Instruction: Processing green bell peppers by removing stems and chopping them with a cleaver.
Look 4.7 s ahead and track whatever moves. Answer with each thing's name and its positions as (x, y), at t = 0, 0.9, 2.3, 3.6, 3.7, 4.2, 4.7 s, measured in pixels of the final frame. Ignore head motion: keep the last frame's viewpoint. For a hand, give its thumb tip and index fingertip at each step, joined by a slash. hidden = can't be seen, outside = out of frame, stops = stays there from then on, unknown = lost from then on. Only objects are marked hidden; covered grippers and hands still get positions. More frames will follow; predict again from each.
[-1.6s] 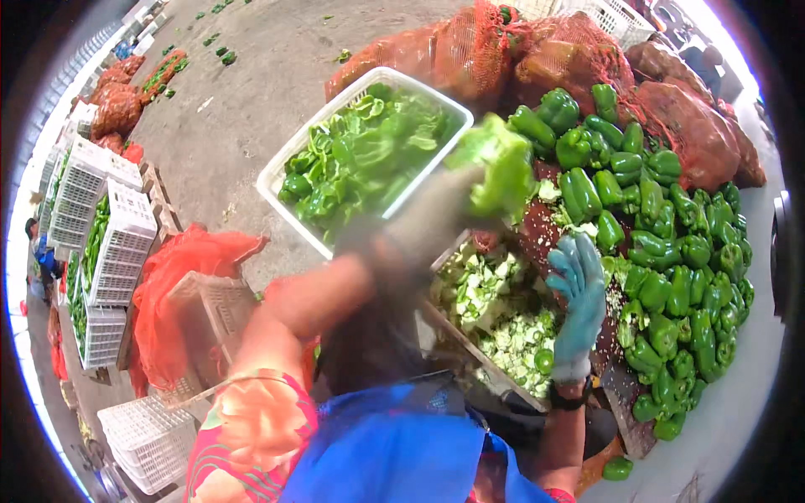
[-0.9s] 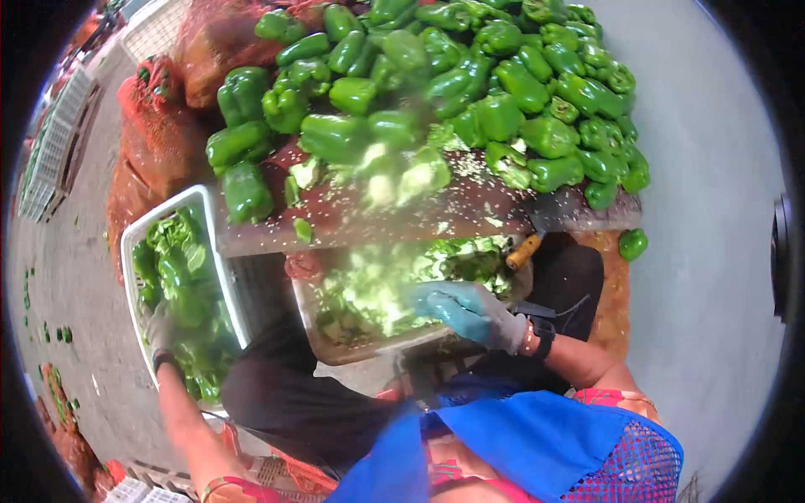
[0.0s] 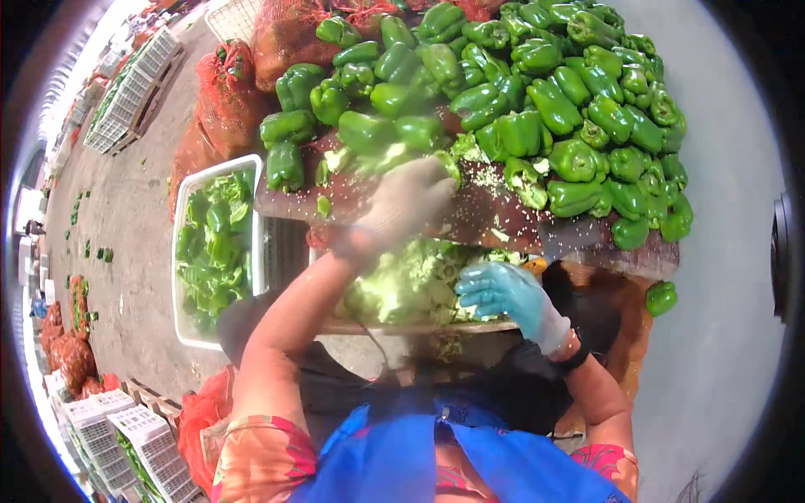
cleaver with yellow handle: (594, 246) (594, 246) (550, 237) (480, 164) (454, 155) (431, 173) (453, 157)
green bell pepper: (366, 132) (366, 132) (366, 132) (397, 167) (396, 172) (404, 174) (408, 157)
pale pepper core scraps: (434, 170) (498, 261) hidden hidden hidden hidden hidden
left hand: (450, 184)/(446, 187) (529, 250)/(513, 239) (485, 195)/(454, 151) (409, 189)/(366, 156) (408, 193)/(365, 158) (413, 200)/(378, 168) (415, 187)/(385, 166)
right hand: (494, 266)/(468, 275) (523, 265)/(500, 292) (535, 286)/(526, 281) (483, 202)/(476, 214) (465, 189)/(460, 197) (437, 209)/(448, 208) (452, 177)/(458, 186)

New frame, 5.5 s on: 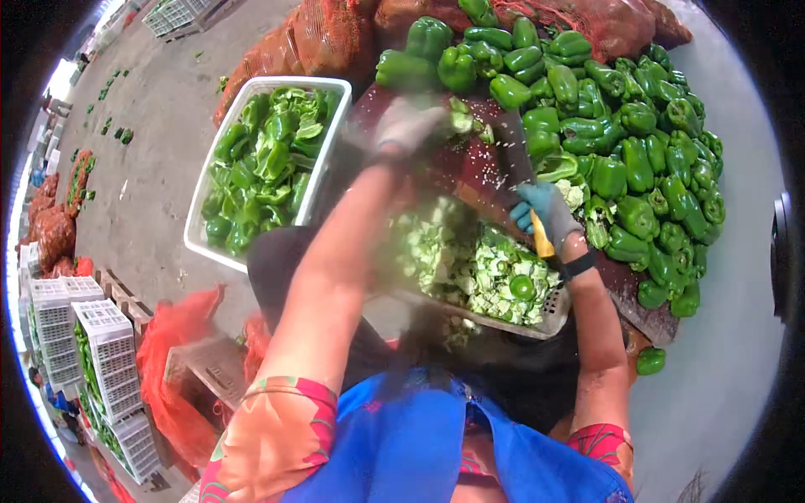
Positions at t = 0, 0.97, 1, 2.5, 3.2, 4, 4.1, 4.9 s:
cleaver with yellow handle: (516, 163) (499, 141) (498, 143) (492, 112) (469, 135) (523, 152) (522, 149) (483, 160)
green bell pepper: (421, 108) (472, 134) (474, 136) hidden hidden hidden hidden hidden
long green bell pepper: (404, 70) (404, 70) (404, 70) (434, 112) (439, 121) (484, 131) (484, 131) hidden
green bell pepper: (457, 69) (457, 69) (457, 69) (457, 69) (457, 69) (457, 69) (452, 61) (397, 57)
left hand: (446, 117)/(420, 114) (475, 157)/(454, 117) (476, 157)/(455, 118) (443, 136)/(416, 104) (443, 146)/(424, 111) (467, 88)/(448, 70) (453, 66)/(431, 61) (415, 52)/(417, 53)
right hand: (516, 184)/(512, 193) (495, 172)/(499, 180) (496, 170)/(499, 182) (495, 142)/(489, 149) (470, 153)/(472, 148) (519, 182)/(509, 191) (515, 181)/(504, 190) (481, 192)/(475, 195)

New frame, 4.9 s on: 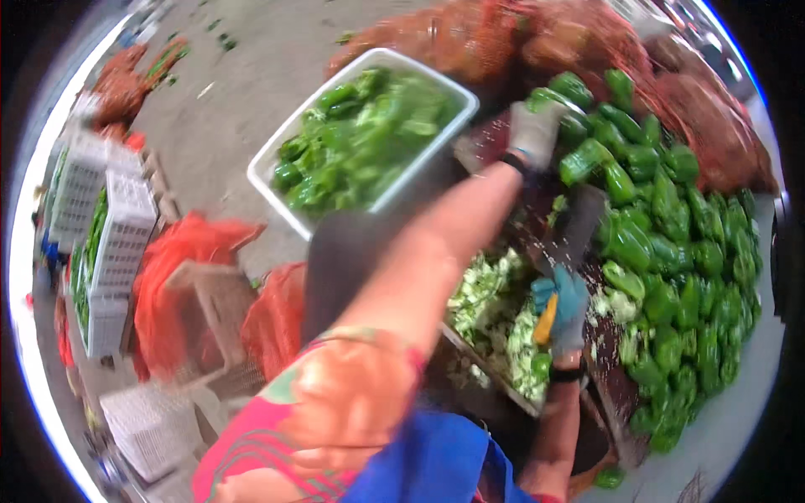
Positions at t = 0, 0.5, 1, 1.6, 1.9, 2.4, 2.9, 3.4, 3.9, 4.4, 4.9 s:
cleaver with yellow handle: (574, 239) (592, 207) (562, 182) (573, 189) (588, 203) (590, 210) (603, 208) (688, 329) (642, 355) (628, 338) (597, 310)
green bell pepper: (548, 106) (545, 160) (544, 179) (532, 168) (547, 174) stops
large dark green bell pepper: (570, 89) (570, 89) (570, 89) (570, 89) (570, 89) (581, 97) (577, 85) (572, 269) (604, 301) (601, 313) (584, 286)
left hand: (566, 109)/(565, 110) (543, 181)/(530, 139) (537, 202)/(536, 158) (530, 174)/(532, 159) (536, 170)/(541, 161) (569, 111)/(543, 72) (578, 87)/(566, 77) (576, 293)/(561, 232) (584, 315)/(596, 259) (581, 324)/(601, 284) (576, 282)/(576, 250)
right hand: (558, 267)/(551, 266) (578, 243)/(569, 242) (546, 232)/(550, 226) (562, 206)/(556, 213) (570, 218)/(564, 223) (563, 236)/(557, 236) (572, 232)/(567, 228) (649, 332)/(634, 331) (609, 370)/(603, 363) (602, 359)/(598, 366) (575, 332)/(571, 327)

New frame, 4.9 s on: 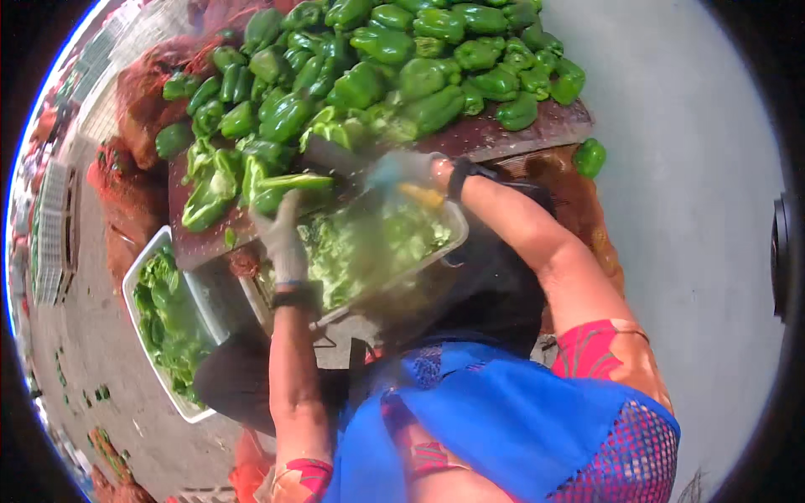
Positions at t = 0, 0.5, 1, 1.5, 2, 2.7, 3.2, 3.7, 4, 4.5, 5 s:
cleaver with yellow handle: (346, 163) (589, 76) (503, 142) (484, 159) stops
large dark green bell pepper: (289, 192) (292, 189) (279, 205) (311, 186) (330, 199) (298, 197) (319, 183) (308, 183) (306, 184) (333, 204) (354, 197)
left hand: (297, 192)/(274, 184) (293, 210)/(281, 200) (284, 230)/(272, 216) (330, 207)/(288, 188) (341, 204)/(314, 191) (321, 218)/(305, 207) (345, 208)/(328, 197) (343, 201)/(326, 195) (338, 200)/(329, 192) (321, 194)/(331, 190) (327, 185)/(344, 188)
right hand: (377, 184)/(372, 187) (542, 111)/(527, 107) (542, 143)/(531, 143) (547, 118)/(551, 117) (337, 205)/(337, 157) (307, 197)/(298, 165) (324, 190)/(312, 162) (315, 185)/(304, 165) (314, 179)/(301, 167) (339, 171)/(325, 168) (347, 174)/(331, 177)

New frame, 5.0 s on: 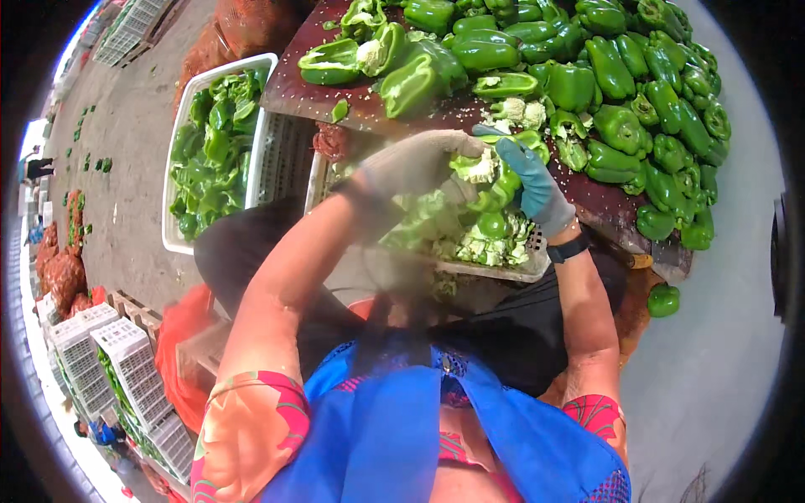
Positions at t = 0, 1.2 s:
large dark green bell pepper: (493, 176) (520, 138)
left hand: (474, 141)/(483, 155) (516, 179)/(514, 147)
right hand: (501, 149)/(480, 135) (575, 133)/(537, 100)

